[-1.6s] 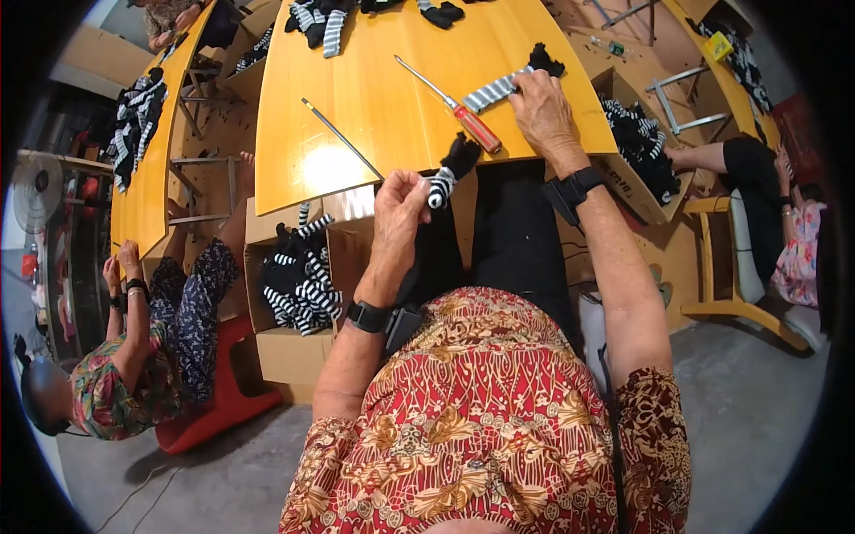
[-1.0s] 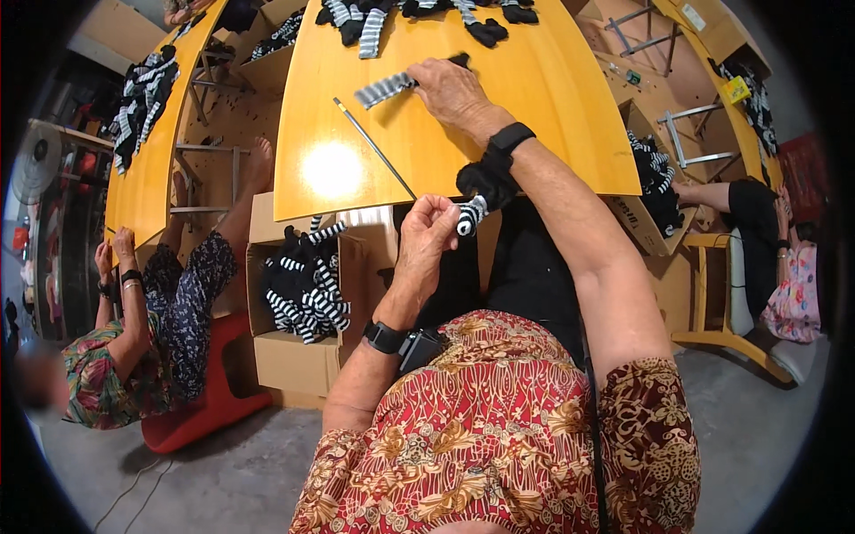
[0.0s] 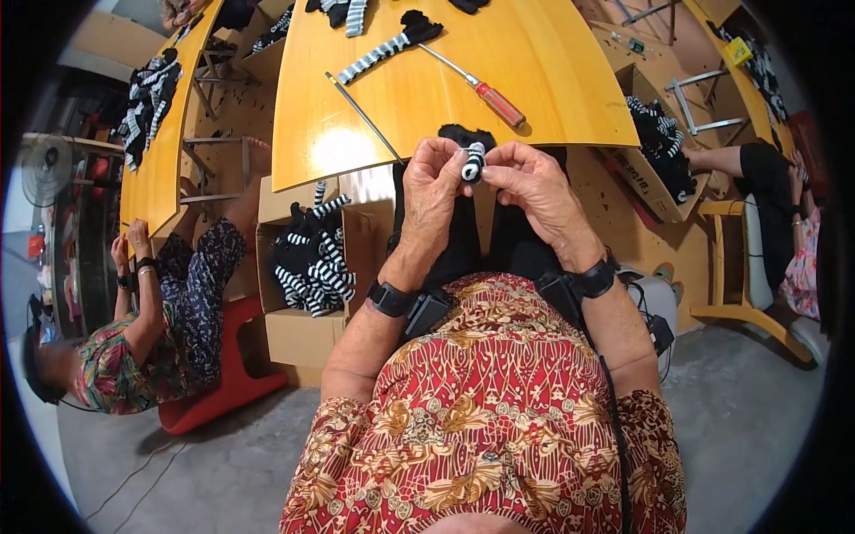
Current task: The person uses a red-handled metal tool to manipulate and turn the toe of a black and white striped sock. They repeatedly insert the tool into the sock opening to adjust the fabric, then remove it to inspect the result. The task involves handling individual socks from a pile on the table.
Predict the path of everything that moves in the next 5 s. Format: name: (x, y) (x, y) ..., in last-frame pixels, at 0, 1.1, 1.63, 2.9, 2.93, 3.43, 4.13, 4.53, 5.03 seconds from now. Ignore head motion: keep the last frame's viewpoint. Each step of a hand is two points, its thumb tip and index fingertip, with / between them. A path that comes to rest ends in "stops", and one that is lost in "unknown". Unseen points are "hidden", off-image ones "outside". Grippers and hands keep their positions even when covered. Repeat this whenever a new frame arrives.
partly turned striped sock with black toe: (473, 155) (472, 161) (478, 165) (477, 165) (477, 165) (478, 163) (477, 166) (479, 162) (484, 168)
left hand: (465, 152)/(459, 152) (465, 160)/(460, 161) (475, 164)/(468, 167) (470, 174)/(465, 177) (471, 175)/(465, 178) (460, 167)/(460, 169) (469, 161)/(464, 166) (465, 155)/(463, 161) (470, 162)/(465, 164)

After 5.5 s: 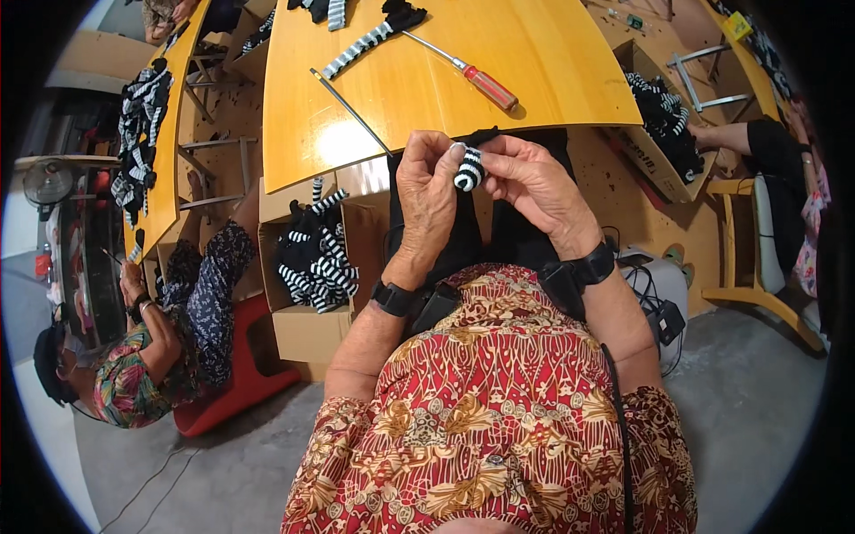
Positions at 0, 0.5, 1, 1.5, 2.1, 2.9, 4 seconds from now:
partly turned striped sock with black toe: (470, 162) (485, 169) (488, 162) (489, 174) (479, 176) (410, 179) (388, 180)
red-handled screwdriver: (461, 65) (461, 65) (461, 65) (461, 65) (461, 65) (461, 64) (567, 196)
left hand: (460, 148)/(452, 149) (476, 157)/(467, 152) (476, 157)/(471, 154) (485, 158)/(478, 165) (491, 192)/(489, 164) (432, 185)/(435, 172) (424, 182)/(405, 176)
right hand: (491, 156)/(479, 152) (493, 190)/(484, 179) (508, 156)/(498, 154) (514, 155)/(501, 159) (505, 156)/(494, 162) (478, 80)/(479, 65) (641, 239)/(617, 193)

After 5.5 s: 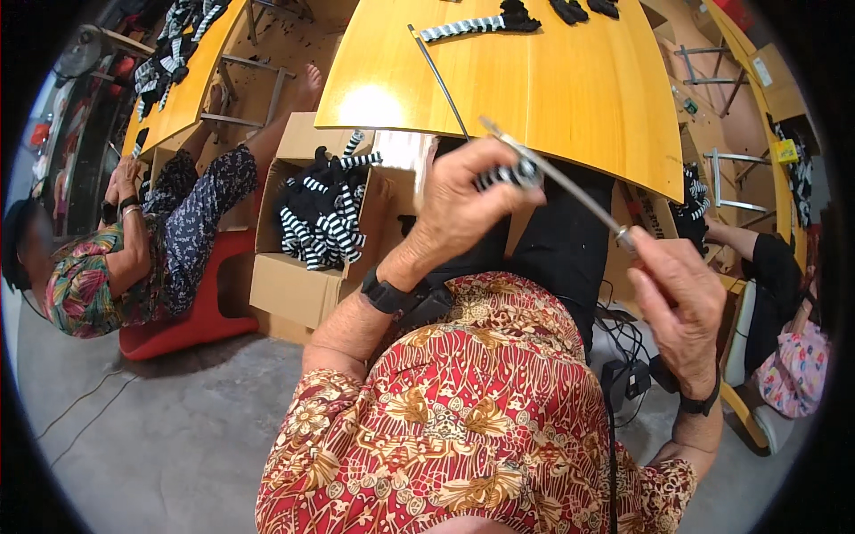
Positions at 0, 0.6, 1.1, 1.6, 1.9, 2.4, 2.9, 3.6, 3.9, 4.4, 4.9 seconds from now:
partly turned striped sock with black toe: (505, 175) (481, 155) (475, 160) (487, 155) (489, 162) (492, 176) (483, 165) (487, 177) (484, 198) (470, 171) (454, 147)
red-handled screwdriver: (608, 222) (636, 269) (625, 267) (652, 224) (636, 264) (629, 263) (648, 250) (650, 249) (643, 258) (587, 243) (641, 213)
left hand: (533, 191)/(525, 174) (502, 163)/(493, 156) (498, 166)/(493, 155) (496, 169)/(499, 154) (492, 166)/(502, 156) (484, 160)/(513, 169) (494, 177)/(507, 155) (490, 182)/(499, 180) (491, 179)/(498, 197) (464, 135)/(492, 164) (421, 104)/(474, 120)
right hand: (642, 274)/(641, 233) (657, 323)/(661, 280) (648, 317)/(648, 275) (656, 281)/(668, 241) (660, 312)/(666, 276) (654, 307)/(659, 272) (676, 300)/(679, 267) (688, 286)/(678, 246) (688, 286)/(673, 249) (601, 282)/(597, 239) (636, 255)/(640, 216)

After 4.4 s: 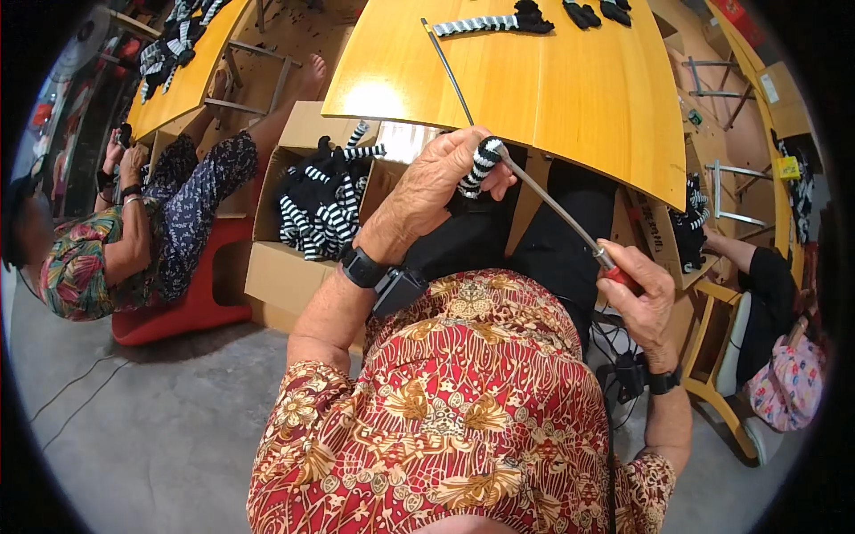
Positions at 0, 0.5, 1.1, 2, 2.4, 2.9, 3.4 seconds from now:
partly turned striped sock with black toe: (481, 167) (466, 142) (505, 129) (569, 152) (555, 167) (550, 172) (566, 184)
red-handled screwdriver: (592, 246) (646, 219) (570, 110) (555, 106) stops
left hand: (477, 131)/(503, 162) (435, 97)/(488, 116) (487, 89)/(515, 95) (559, 161)/(555, 132) (537, 169)/(534, 160) (542, 171)/(543, 172) (543, 189)/(553, 182)
right hand: (604, 284)/(602, 242) (638, 260)/(643, 222) (578, 131)/(577, 113) (583, 151)/(584, 153) (566, 184)/(566, 185) (556, 195)/(567, 184) (571, 196)/(581, 181)

